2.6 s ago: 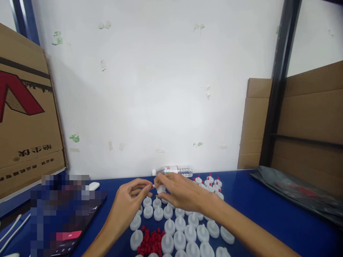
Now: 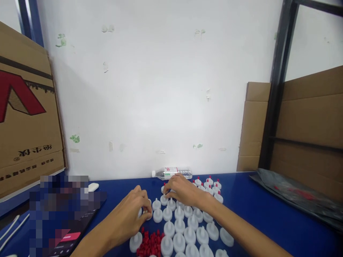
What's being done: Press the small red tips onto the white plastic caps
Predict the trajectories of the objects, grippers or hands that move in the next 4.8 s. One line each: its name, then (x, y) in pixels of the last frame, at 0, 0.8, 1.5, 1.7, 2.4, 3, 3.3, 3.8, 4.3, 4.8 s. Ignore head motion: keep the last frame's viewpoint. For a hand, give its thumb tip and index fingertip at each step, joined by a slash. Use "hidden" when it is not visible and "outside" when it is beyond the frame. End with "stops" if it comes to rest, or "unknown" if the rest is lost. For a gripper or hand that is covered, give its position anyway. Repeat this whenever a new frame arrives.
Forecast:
white plastic cap: hidden (166, 184) (165, 191) (165, 191) (165, 190) (161, 193) (160, 195) (161, 194) (166, 186) (166, 197)
small red tip: hidden hidden hidden hidden (134, 200) (153, 195) (153, 195) (153, 196) (158, 187) (160, 189)
left hand: (150, 212)/(149, 219) (143, 217)/(145, 221) (111, 254)/(99, 252) (113, 256)/(102, 253) (134, 204)/(135, 208) (151, 197)/(155, 198) (151, 196)/(156, 198) (153, 194)/(148, 212) (147, 190)/(142, 206) (145, 193)/(141, 208)
right hand: (166, 197)/(164, 197) (165, 188)/(162, 184) (163, 196)/(161, 193) (163, 195)/(161, 193) (162, 194)/(159, 192) (155, 207)/(156, 192) (153, 207)/(155, 194) (152, 208)/(156, 194) (161, 190)/(160, 187) (165, 193)/(166, 191)

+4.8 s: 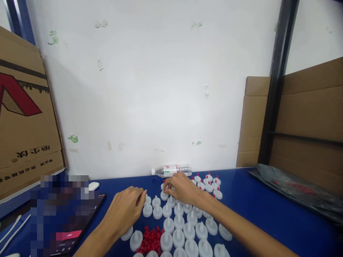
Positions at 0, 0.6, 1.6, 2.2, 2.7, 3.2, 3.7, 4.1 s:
white plastic cap: (147, 201) (147, 201) (147, 201) (151, 194) (163, 184) (163, 187) stops
small red tip: hidden hidden hidden hidden hidden hidden (149, 195) (154, 188)
left hand: (144, 191)/(140, 205) (140, 198)/(146, 200) (140, 193)/(146, 193) (146, 190)/(147, 194) (150, 212)/(148, 220) (145, 225)/(148, 230) (152, 196)/(151, 198) (152, 190)/(158, 191)
right hand: (164, 190)/(164, 189) (177, 187)/(173, 187) (166, 194)/(163, 195) (159, 196)/(156, 183) (162, 191)/(159, 180) (160, 194)/(158, 183) (161, 197)/(157, 184) (159, 199)/(157, 189)

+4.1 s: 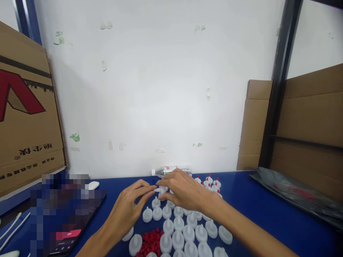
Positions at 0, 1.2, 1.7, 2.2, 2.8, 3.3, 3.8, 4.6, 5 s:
white plastic cap: (163, 190) (148, 186) (147, 194) (143, 199) stops
white plastic cap: (137, 212) (137, 212) (137, 212) (137, 212) (155, 196) (177, 196) (174, 203) (173, 207) (173, 205)
small red tip: (155, 188) hidden hidden (142, 193) stops
left hand: (154, 191)/(159, 192) (141, 185)/(146, 185) (143, 190)/(145, 194) (142, 187)/(143, 191) (153, 192)/(149, 201) (157, 215)/(160, 224) (156, 226)/(162, 230) (157, 223)/(163, 228) (158, 229)/(163, 233)

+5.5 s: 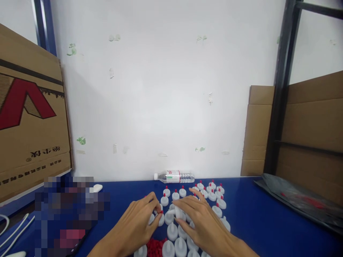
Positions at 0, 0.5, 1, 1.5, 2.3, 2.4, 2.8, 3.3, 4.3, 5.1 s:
white plastic cap: (179, 213) (176, 215) (178, 213) (176, 219) (128, 202) (131, 204) hidden hidden (131, 205) (131, 205)
white plastic cap: (150, 220) (150, 220) (150, 220) (150, 220) (150, 220) (150, 220) (150, 220) (165, 219) (173, 218) (173, 220)
small red tip: (161, 212) (164, 215) (166, 211) (152, 205) (134, 198) (132, 197) hidden hidden (131, 199) (131, 199)
left hand: (159, 214)/(160, 216) (161, 217)/(165, 217) (162, 212)/(167, 216) (167, 213)/(165, 232) (129, 190)/(127, 198) (129, 195)/(126, 204) (148, 203)/(147, 208) (162, 212)/(162, 217) (150, 233)/(150, 242) (152, 218)/(155, 221)
right hand: (179, 218)/(170, 204) (179, 221)/(167, 206) (179, 218)/(169, 205) (178, 224)/(170, 209) (195, 194)/(184, 191) (193, 194)/(183, 191) (191, 199)/(180, 197) (177, 222)/(171, 204) (176, 222)/(171, 217) (177, 225)/(167, 214)

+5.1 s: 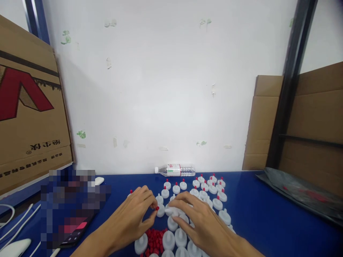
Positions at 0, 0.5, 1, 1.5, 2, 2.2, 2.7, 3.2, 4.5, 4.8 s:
white plastic cap: (173, 211) (172, 212) (172, 211) (173, 214) (145, 201) (142, 210) hidden hidden hidden hidden
white plastic cap: (159, 200) (159, 200) (159, 200) (159, 200) (159, 200) (159, 200) (159, 200) (159, 200) (179, 209) (179, 209)
small red tip: (157, 208) (163, 213) (164, 210) hidden hidden hidden hidden hidden hidden hidden
left hand: (152, 210)/(155, 212) (159, 214)/(164, 216) (162, 211)/(165, 211) (161, 212)/(164, 224) (146, 194)/(145, 202) (145, 199)/(145, 203) (148, 207)/(162, 198) (145, 203)/(162, 194) (153, 221)/(152, 229) (154, 229)/(153, 238)
right hand: (177, 216)/(167, 206) (176, 219)/(167, 210) (177, 217)/(168, 208) (176, 220)/(168, 208) (182, 209)/(171, 203) (183, 209)/(172, 207) (181, 211)/(172, 211) (181, 211)/(173, 211) (177, 212)/(173, 206) (177, 213)/(172, 207)

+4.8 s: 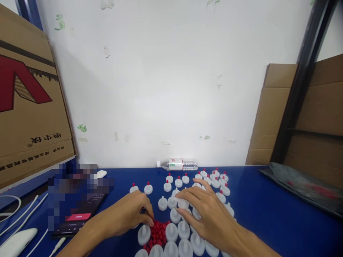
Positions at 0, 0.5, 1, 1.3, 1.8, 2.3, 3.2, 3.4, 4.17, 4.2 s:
white plastic cap: (182, 203) (182, 206) (178, 212) (179, 207) (178, 209) (155, 193) (155, 198) stops
white plastic cap: (163, 203) (163, 203) (163, 203) (163, 203) (163, 203) (163, 203) (179, 206) (179, 203) stops
small red tip: hidden (160, 206) (170, 206) (165, 201) (158, 194) (152, 189) hidden hidden (156, 191) (156, 191)
left hand: (157, 222)/(156, 229) (161, 206)/(158, 210) (169, 206)/(169, 208) (169, 201)/(170, 212) (171, 197)/(167, 215) (153, 186)/(153, 190) (170, 197)/(173, 203) (170, 197)/(173, 202) (156, 215)/(160, 226) (155, 215)/(160, 226)
right hand: (181, 207)/(175, 201) (179, 211)/(172, 203) (175, 219)/(170, 204) (177, 214)/(172, 196) (175, 215)/(169, 197) (181, 206)/(172, 194) (176, 214)/(172, 197) (181, 209)/(173, 193) stops

